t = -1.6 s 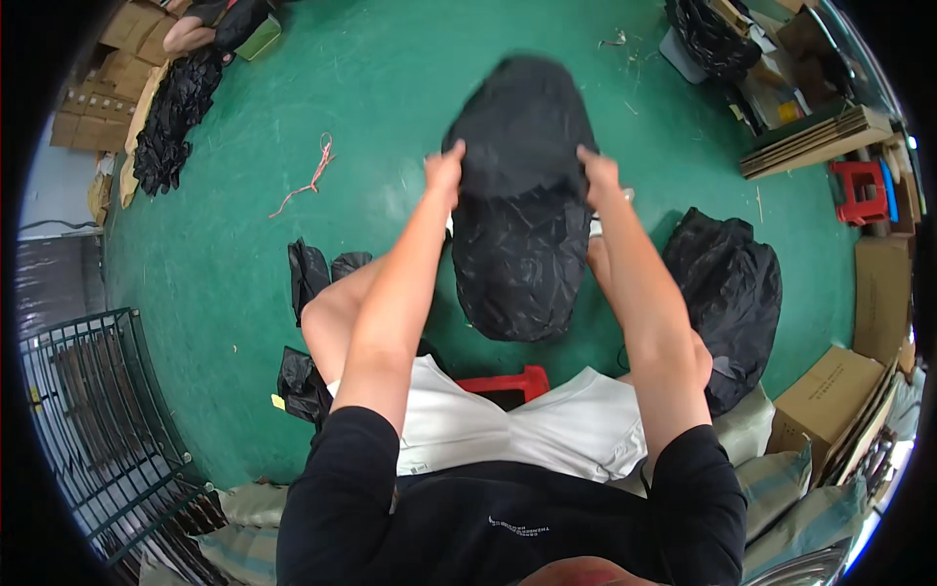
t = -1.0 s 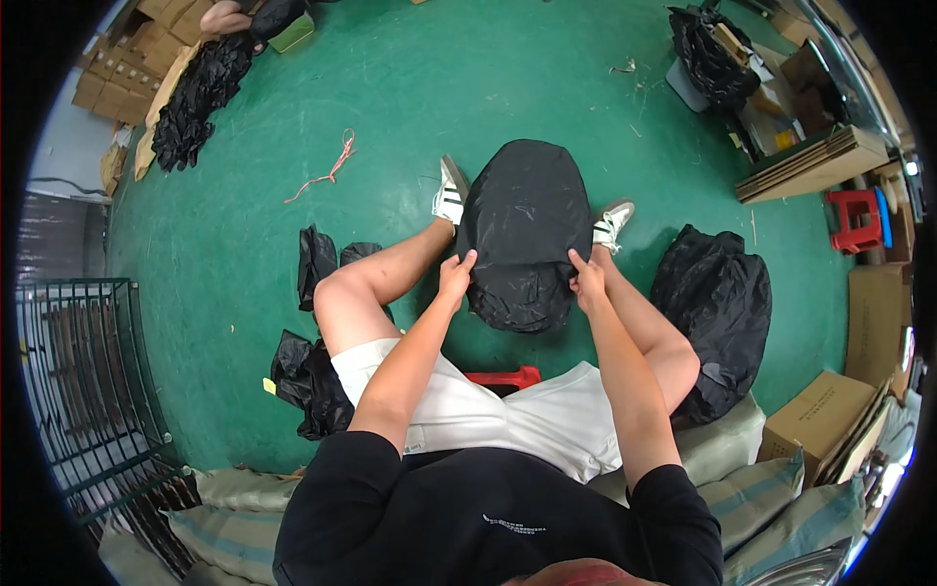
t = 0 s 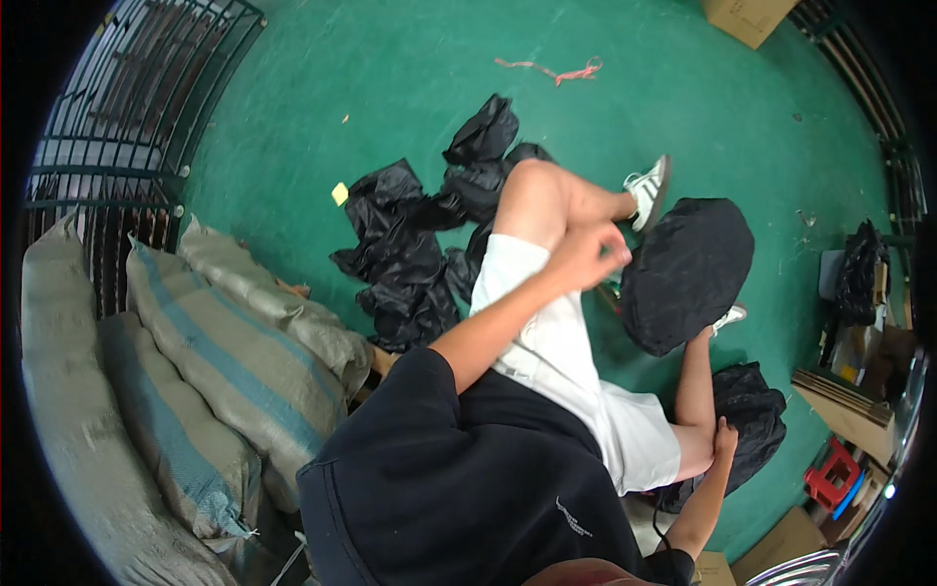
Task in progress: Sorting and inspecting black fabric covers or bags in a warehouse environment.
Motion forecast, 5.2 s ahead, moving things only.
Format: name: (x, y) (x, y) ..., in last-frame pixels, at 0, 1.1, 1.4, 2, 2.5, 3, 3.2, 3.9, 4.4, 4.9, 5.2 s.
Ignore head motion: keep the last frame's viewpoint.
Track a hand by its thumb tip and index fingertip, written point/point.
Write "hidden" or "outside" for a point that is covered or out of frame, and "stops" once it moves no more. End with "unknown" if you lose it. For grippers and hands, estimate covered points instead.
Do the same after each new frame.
black fabric cover: hidden (441, 200) (569, 182) (696, 382) (699, 318) (682, 334) (677, 342) (696, 356) (734, 268) (703, 348) (714, 349)
left hand: (619, 257)/(612, 249) (435, 188)/(430, 176) (585, 224)/(610, 195) (693, 306)/(707, 299) (702, 311)/(708, 292) (669, 352)/(672, 322) (654, 349)/(665, 324) (627, 352)/(629, 331) (736, 214)/(737, 229) (706, 326)/(724, 290) (709, 343)/(732, 321)
right hand: (720, 415)/(716, 424) (716, 419)/(717, 425) (723, 344)/(718, 330) (731, 342)/(730, 302) (698, 334)/(719, 310) (679, 355)/(689, 336) (679, 363)/(687, 356) (740, 379)/(755, 384) (678, 350)/(692, 365) (674, 388)/(682, 384) (709, 348)/(735, 325)

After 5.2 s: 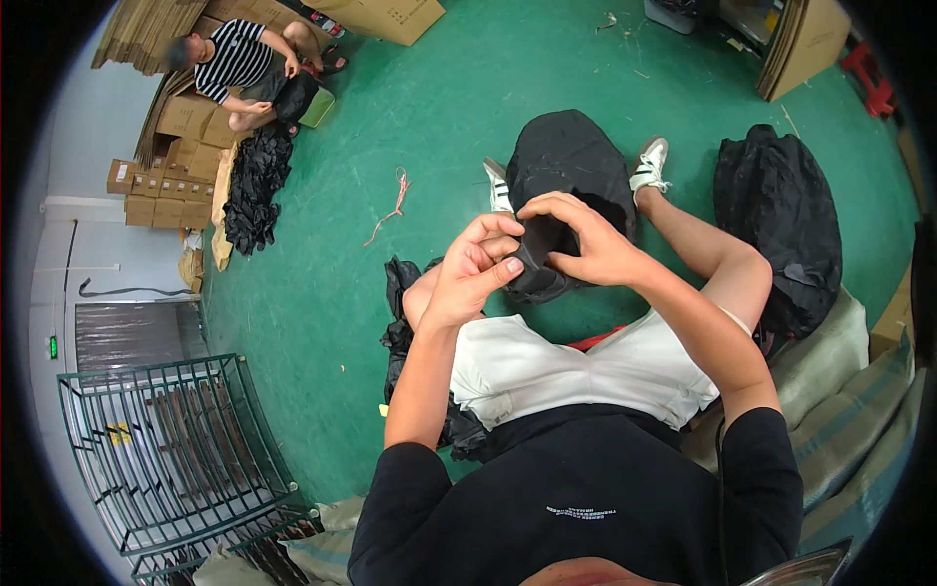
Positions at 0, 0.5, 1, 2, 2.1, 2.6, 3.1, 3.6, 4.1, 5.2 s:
black fabric cover: (545, 252) (546, 273) (567, 330) (527, 234) (528, 237) (563, 239) (573, 222) (532, 52) (566, 169) (573, 192)
left hand: (519, 263)/(517, 227) (511, 291)/(504, 254) (478, 311)/(531, 266) (430, 274)/(459, 228) (434, 278)/(460, 232) (486, 247)/(510, 227) (530, 234)/(530, 214) (458, 58)/(459, 52) (515, 168)/(520, 177) (551, 228)/(554, 236)
right hand: (554, 251)/(534, 218) (599, 245)/(581, 236) (668, 308)/(601, 259) (652, 204)/(609, 195) (663, 205)/(610, 187) (632, 231)/(608, 200) (633, 176)/(616, 171) (595, 27)/(586, 28) (612, 153)/(616, 159) (642, 185)/(638, 192)

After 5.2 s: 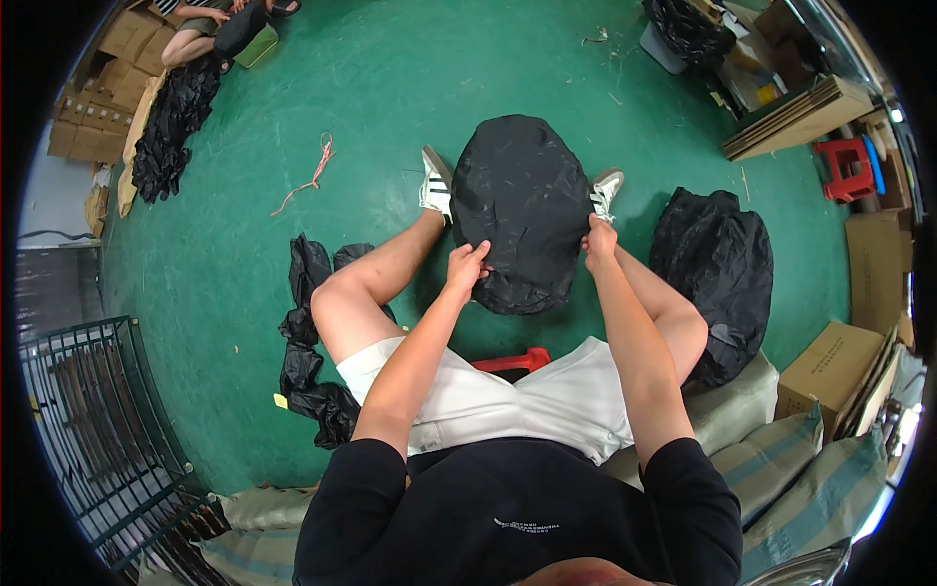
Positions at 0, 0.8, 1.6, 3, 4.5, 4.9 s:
left hand: (490, 241)/(491, 249) (461, 239)/(464, 256) (466, 244)/(467, 258) (481, 247)/(478, 248) (521, 180)/(494, 143) (523, 194)/(498, 161)
right hand: (593, 214)/(587, 219) (569, 244)/(573, 258) (570, 257)/(578, 265) (567, 258)/(567, 249) (562, 276)/(590, 258) (565, 262)/(593, 229)

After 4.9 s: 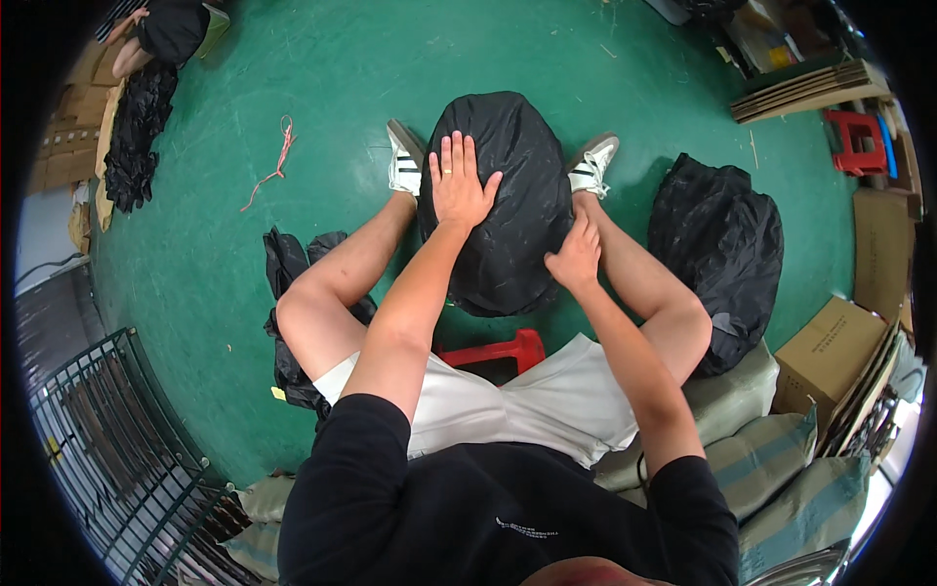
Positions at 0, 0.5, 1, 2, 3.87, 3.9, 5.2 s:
black fabric cover: (501, 202) (506, 186) (498, 205) (481, 232) stops
black fabric cover: hidden hidden hidden hidden (245, 309) (241, 306) (481, 325)
left hand: (497, 173)/(466, 137) (498, 179)/(469, 142) (502, 245)/(467, 198) (430, 297)/(415, 273) (252, 321)/(252, 327) (252, 320)/(252, 327) (364, 325)/(411, 284)
right hand: (549, 247)/(580, 209) (503, 152)/(520, 115) (497, 160)/(518, 119) (580, 252)/(581, 221) (706, 266)/(697, 272) (698, 265)/(694, 267) (535, 282)/(537, 294)

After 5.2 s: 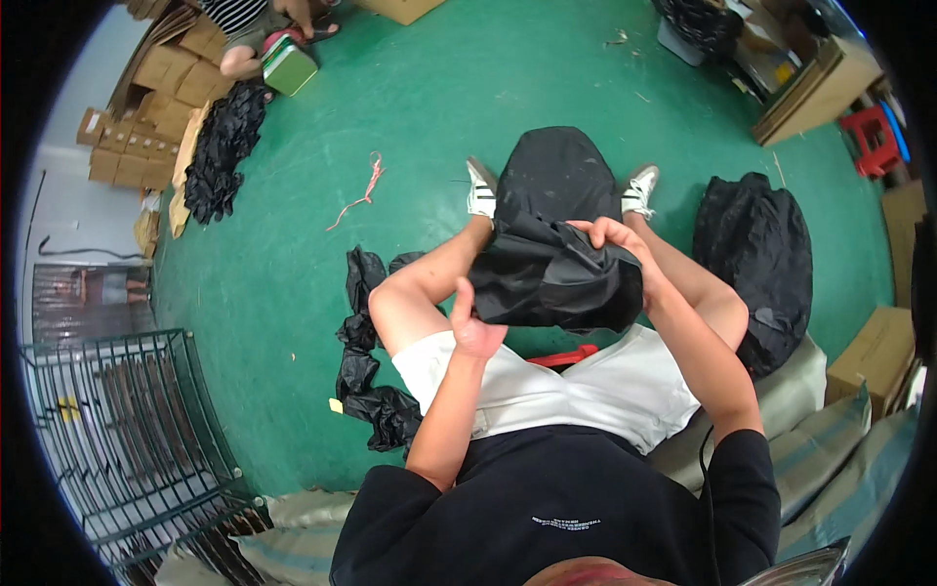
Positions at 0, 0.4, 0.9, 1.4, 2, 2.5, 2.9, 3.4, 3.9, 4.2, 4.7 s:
black fabric cover: (556, 278) (562, 279) (549, 277) (517, 301) (613, 295) (574, 278) (571, 266) (596, 312) (607, 306) (571, 300) (568, 321)
left hand: (460, 278)/(499, 254) (522, 284)/(490, 240) (523, 278)/(504, 250) (564, 330)/(552, 307) (591, 381)/(584, 355) (528, 560)/(550, 542) (533, 245)/(518, 207) (575, 291)/(581, 292) (582, 304)/(594, 301) (552, 308)/(567, 290) (539, 298)/(565, 297)
right hand: (597, 238)/(599, 246) (589, 260)/(594, 256) (594, 250)/(595, 248) (543, 291)/(540, 258) (619, 231)/(616, 226) (609, 254)/(603, 246) (624, 272)/(622, 268) (631, 303)/(651, 283) (577, 381)/(567, 376) (569, 391)/(549, 371) (592, 291)/(578, 248)

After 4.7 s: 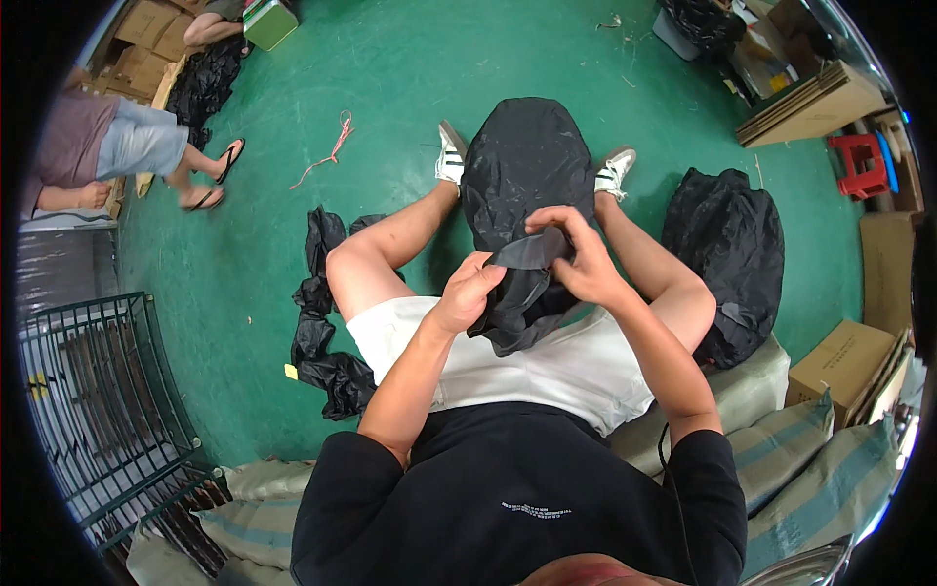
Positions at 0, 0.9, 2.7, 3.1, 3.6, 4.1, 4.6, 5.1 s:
black fabric cover: (527, 290) (520, 277) (552, 260) (532, 251) (537, 279) (494, 307) (510, 309) (501, 310)
left hand: (499, 264)/(526, 264) (457, 243)/(467, 237) (426, 203)/(452, 193) (408, 198)/(439, 189) (451, 216)/(466, 223) (433, 265)/(471, 294) (493, 270)/(469, 296) (426, 233)/(448, 255)
right hand: (554, 261)/(542, 215) (564, 258)/(561, 260) (646, 251)/(599, 217) (619, 259)/(586, 230) (609, 315)/(587, 283) (571, 277)/(554, 238) (530, 292)/(525, 279) (578, 339)/(555, 323)

